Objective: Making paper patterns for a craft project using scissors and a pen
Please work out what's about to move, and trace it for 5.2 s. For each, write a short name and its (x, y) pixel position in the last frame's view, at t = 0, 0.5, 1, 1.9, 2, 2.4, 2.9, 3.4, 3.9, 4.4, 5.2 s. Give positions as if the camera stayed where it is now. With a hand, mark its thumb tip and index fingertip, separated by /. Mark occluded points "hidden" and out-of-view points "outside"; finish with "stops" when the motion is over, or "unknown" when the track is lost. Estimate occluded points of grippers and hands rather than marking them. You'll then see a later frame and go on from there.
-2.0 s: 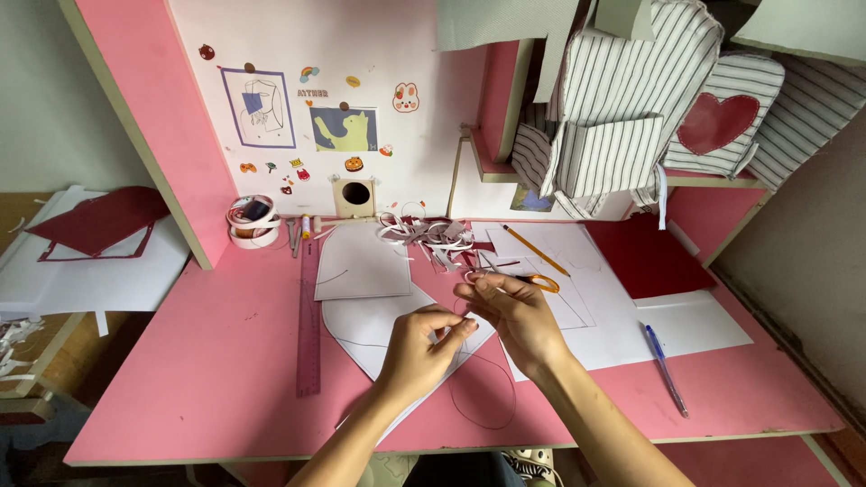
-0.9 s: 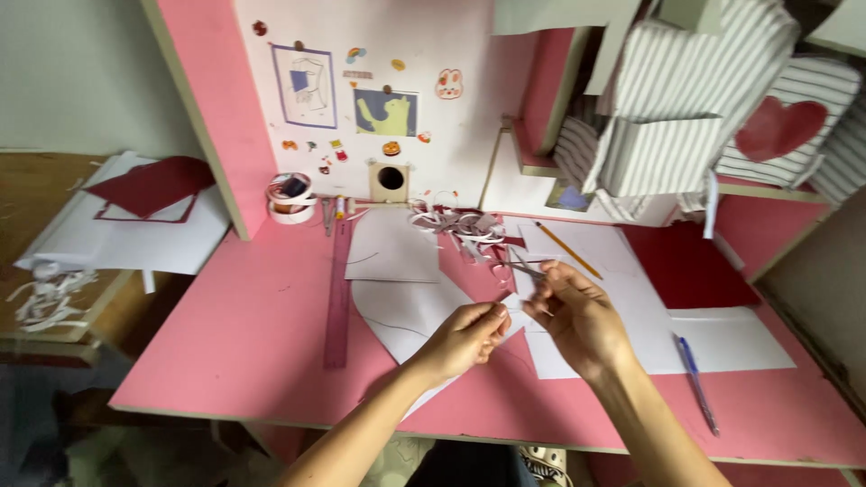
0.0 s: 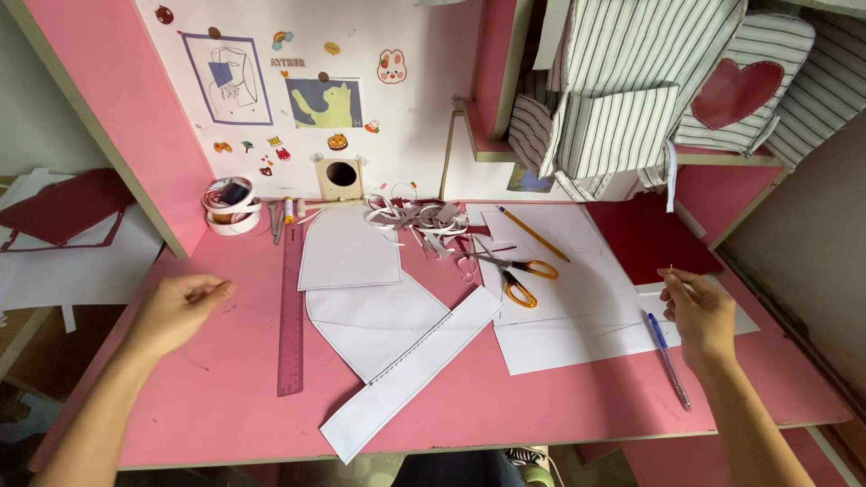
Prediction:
needle with black thread: (595, 322) (585, 330) (574, 319) stops
plain white arch-shaped paper piece: (349, 250) (349, 250) (349, 250) (353, 252) (352, 251) (336, 225) (425, 338) (450, 408) (448, 425) (444, 428) (441, 431)
white paper arch with stitched strip: (388, 335) (388, 335) (388, 335) (388, 335) (388, 335) (388, 335) (388, 335) (363, 295) (358, 300) (366, 298) (366, 301)
left hand: (235, 287)/(237, 297) (595, 219)/(629, 177) (464, 314)/(476, 291) (353, 296)/(358, 279) (349, 300)/(357, 292) (283, 219)/(295, 215) (374, 297)/(377, 295) (406, 383)/(425, 337) (400, 401)/(426, 351) (397, 404)/(428, 345) (373, 358)/(425, 339)
right hand: (668, 277)/(660, 273) (629, 291)/(636, 270) (606, 306)/(605, 292) (470, 351)/(463, 329) (468, 350)/(465, 332) (462, 348)/(459, 327) (488, 361)/(479, 331) outside/(493, 430) (587, 463)/(564, 415) (453, 408)/(453, 359) (448, 402)/(450, 355)

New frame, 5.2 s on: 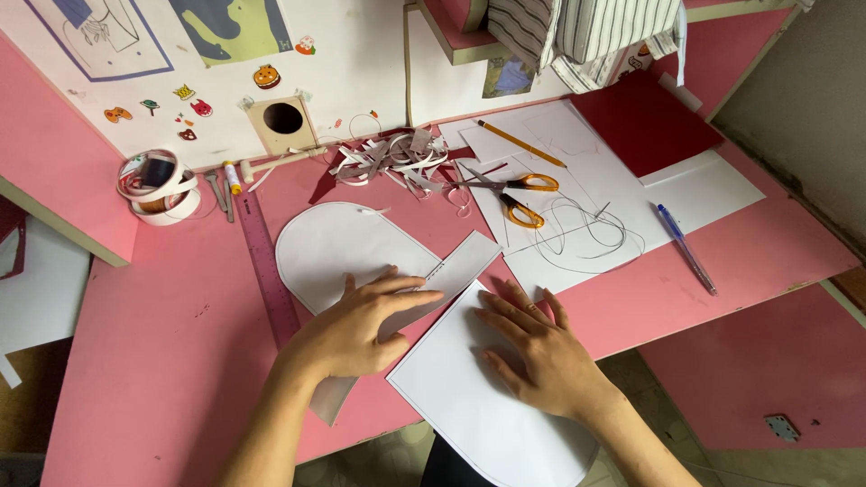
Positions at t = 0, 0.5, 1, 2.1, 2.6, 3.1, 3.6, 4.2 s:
left hand: (390, 334)/(442, 297) (402, 355)/(444, 315) (400, 356)/(443, 316) (383, 374)/(424, 314) (385, 372)/(423, 311) (386, 374)/(423, 310) (383, 368)/(425, 309) (379, 365)/(425, 307)

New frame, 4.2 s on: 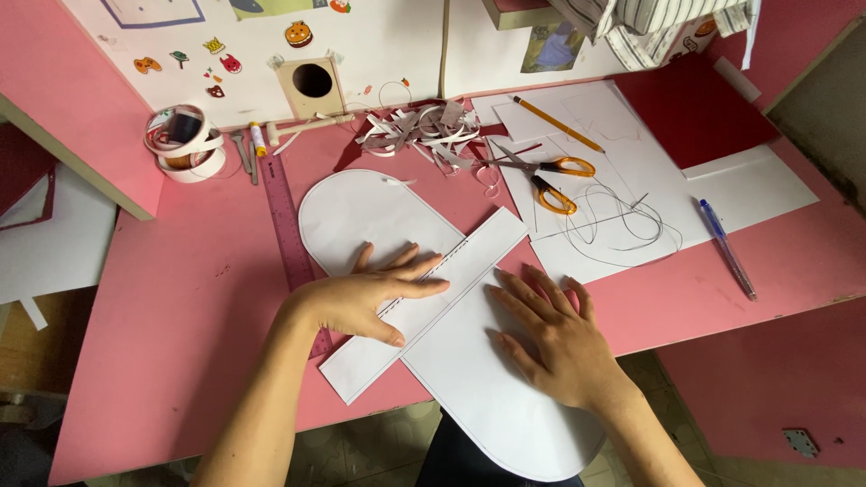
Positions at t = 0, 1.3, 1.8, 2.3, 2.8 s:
blue ballpoint pen: (727, 248) (727, 248) (727, 248) (734, 161) (563, 174)
left hand: (396, 342)/(446, 288) (406, 350)/(447, 290) (429, 316)/(444, 296) (452, 309)/(447, 295) (468, 309)/(471, 274)
right hand: (499, 339)/(491, 287) (574, 267)/(567, 244) (725, 203)/(719, 196) (730, 189)/(729, 175) (540, 177)/(530, 188)

